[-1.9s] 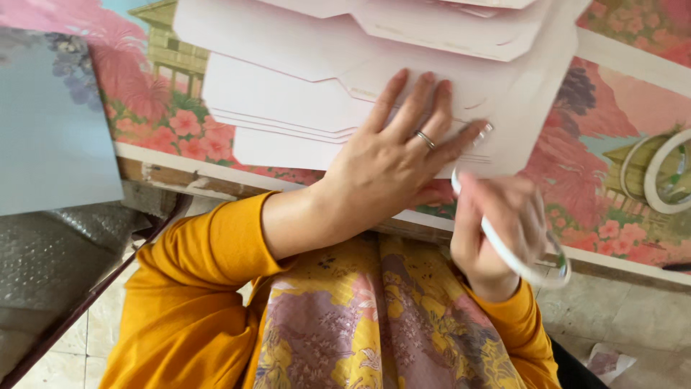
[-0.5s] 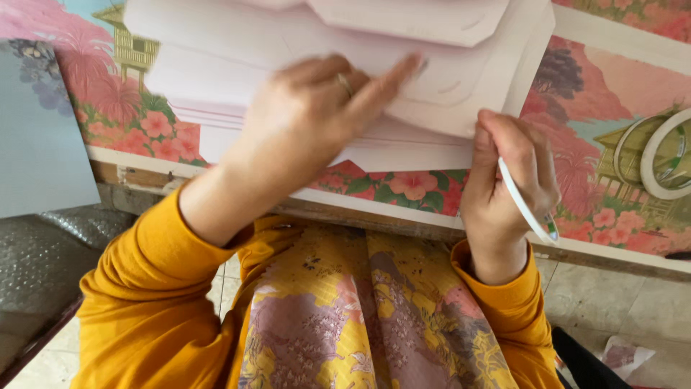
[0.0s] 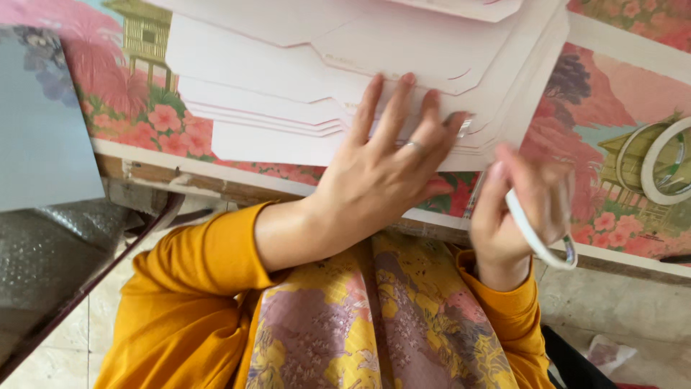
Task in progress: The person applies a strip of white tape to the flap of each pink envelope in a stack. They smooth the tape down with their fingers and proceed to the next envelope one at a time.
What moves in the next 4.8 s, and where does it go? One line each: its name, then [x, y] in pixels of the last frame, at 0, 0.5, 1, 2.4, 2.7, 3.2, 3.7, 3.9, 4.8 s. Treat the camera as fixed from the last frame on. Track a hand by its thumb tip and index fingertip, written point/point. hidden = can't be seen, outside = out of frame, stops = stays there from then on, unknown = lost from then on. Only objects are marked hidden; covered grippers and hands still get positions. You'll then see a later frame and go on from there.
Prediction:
white tape roll: [540, 229] [460, 185] [534, 197] [461, 177] [506, 199] [544, 183] [520, 199] [532, 214] [520, 206]
small metal blade: [465, 126] [348, 127] [449, 133] [343, 116] [372, 121] [501, 139] [455, 122] [439, 116] [359, 125]
pink envelope: [318, 81] [358, 19] [358, 19] [358, 19] [358, 19] [358, 19] hidden hidden hidden
pink envelope: hidden hidden hidden [296, 92] [296, 92] [296, 92] [276, 84] [300, 97] [328, 59]
left hand: [451, 192]/[465, 113] [303, 162]/[342, 125] [411, 161]/[442, 121] [313, 147]/[338, 116] [346, 144]/[364, 114] [445, 160]/[492, 135] [379, 88]/[413, 46] [451, 184]/[437, 102] [336, 138]/[358, 112]
right hand: [507, 163]/[501, 149] [409, 124]/[395, 106] [480, 128]/[485, 130] [406, 120]/[393, 101] [460, 129]/[467, 118] [473, 126]/[470, 126] [492, 169]/[493, 103] [489, 153]/[492, 133] [480, 140]/[498, 130]

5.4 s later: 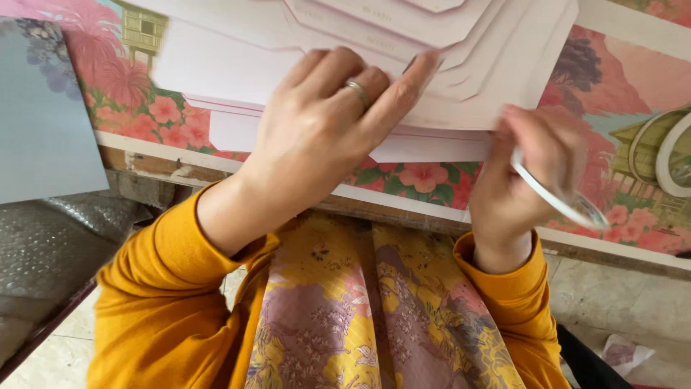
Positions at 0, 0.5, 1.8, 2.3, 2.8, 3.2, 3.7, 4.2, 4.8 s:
white tape roll: [557, 194] [529, 210] [594, 199] [551, 194] [470, 169] [523, 195] [589, 203] [563, 200] [466, 177]
small metal blade: [423, 63] [453, 110] [537, 104] [440, 103] [330, 112] [362, 123] [527, 92] [441, 104] [358, 133]
pink envelope: [275, 81] [307, 95] hidden hidden hidden hidden hidden hidden hidden
pink envelope: hidden [296, 120] [304, 79] [328, 56] [288, 47] [288, 47] hidden hidden hidden
pink envelope: hidden hidden hidden [296, 90] [296, 90] [296, 90] [298, 81] [328, 54] [330, 62]
left hand: [390, 85]/[433, 51] [459, 196]/[451, 97] [446, 115]/[507, 116] [439, 158]/[435, 96] [323, 142]/[319, 109] [346, 146]/[359, 112] [456, 121]/[504, 92] [455, 177]/[438, 91] [321, 165]/[350, 128]
right hand: [508, 119]/[512, 111] [488, 146]/[490, 124] [546, 123]/[556, 116] [517, 143]/[515, 113] [413, 123]/[405, 102] [480, 123]/[492, 122] [538, 126]/[551, 116] [520, 141]/[524, 114] [407, 123]/[396, 105]

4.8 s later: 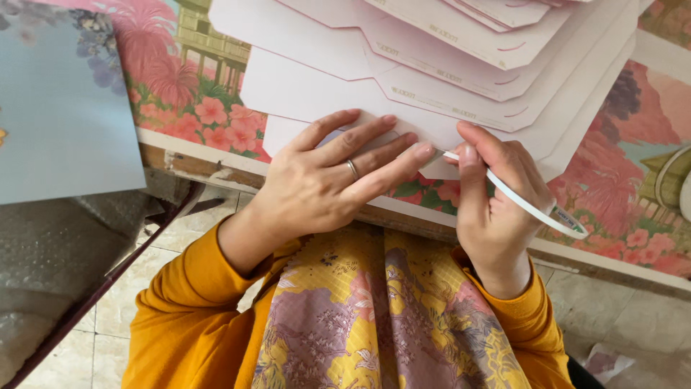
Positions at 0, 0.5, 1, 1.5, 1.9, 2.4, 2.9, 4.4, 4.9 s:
white tape roll: [536, 205] [604, 215] [617, 225] [599, 203] [626, 235] [523, 184] [590, 210] [561, 279] [530, 200]
small metal blade: [434, 155] [502, 153] [514, 147] [525, 142] [532, 138] [396, 125] [470, 133] [529, 147] [430, 129]
pink envelope: [340, 97] [340, 97] [322, 84] [447, 89] [396, 38] [403, 37] [403, 37] hidden hidden
pink envelope: hidden hidden hidden hidden [357, 67] [357, 67] [357, 67] [389, 42] [397, 45]
left hand: [391, 183]/[426, 149] [452, 184]/[498, 148] [447, 115]/[510, 92] [462, 74]/[509, 60] [507, 211]/[530, 131] [357, 154]/[392, 118] [415, 164]/[464, 121] [478, 207]/[541, 136] [378, 159]/[423, 123]
right hand: [476, 146]/[465, 126] [543, 147]/[550, 152] [576, 150]/[577, 145] [557, 127]/[555, 119] [591, 167]/[592, 143] [463, 136]/[453, 112] [541, 134]/[538, 139] [509, 210]/[512, 201] [482, 133]/[475, 107]

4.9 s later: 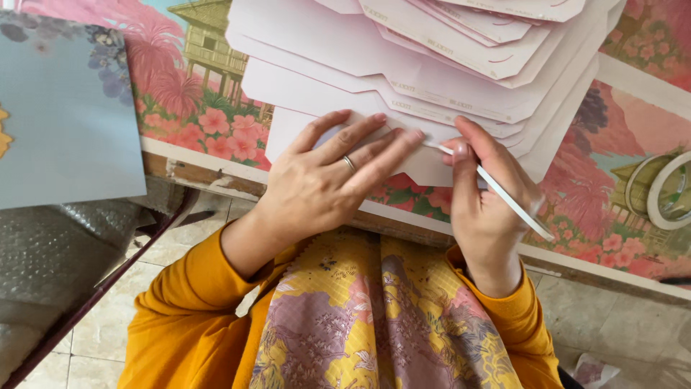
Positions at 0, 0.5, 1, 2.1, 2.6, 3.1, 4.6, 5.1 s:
white tape roll: [514, 203] [558, 217] [596, 233] [580, 230] [650, 250] [596, 226] [587, 229] [585, 234]
small metal blade: [424, 139] [468, 139] [508, 139] hidden [566, 159] [476, 61] [532, 191] [488, 115]
pink envelope: [335, 99] [335, 99] [361, 107] [403, 116] [403, 116] hidden hidden hidden
pink envelope: [297, 128] [297, 128] [297, 128] [297, 128] [363, 148] [437, 93] [423, 102] [423, 102]
pink envelope: hidden hidden hidden hidden hidden [442, 151] [442, 151] [434, 122]
left hand: [378, 166]/[418, 134] [442, 179]/[488, 142] [466, 160]/[507, 137] [419, 206]/[448, 190] [505, 187]/[558, 166] [428, 72]/[476, 51] [467, 212]/[525, 186] [432, 129]/[492, 105]
right hand: [469, 144]/[462, 121] [526, 147]/[526, 149] [586, 210]/[564, 157] [541, 181]/[548, 175] [603, 190]/[609, 185] [585, 206]/[554, 145] [538, 177]/[543, 177] [567, 178]/[564, 173]

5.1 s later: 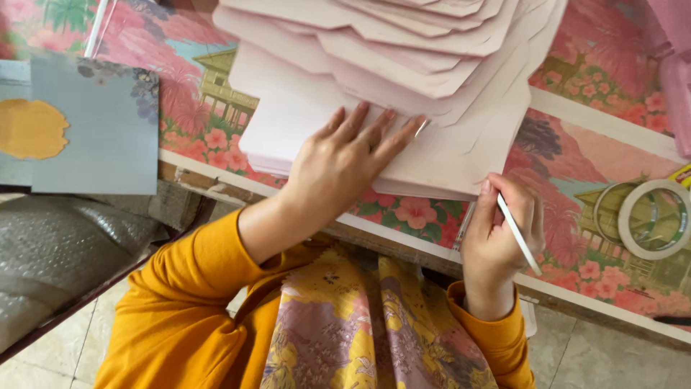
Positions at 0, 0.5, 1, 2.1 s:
white tape roll: [517, 233] [544, 240] [484, 228] [586, 253]
small metal blade: [421, 128] [440, 155] [383, 160] [502, 159]
pink envelope: [383, 135] [374, 115] [368, 117] [368, 117]
left hand: [381, 140]/[419, 117] [432, 201]/[440, 146] [352, 179]/[377, 156] [462, 195]/[488, 167]
right hand: [496, 183]/[495, 179] [513, 193]/[511, 178] [440, 194]/[441, 180] [527, 193]/[537, 188]

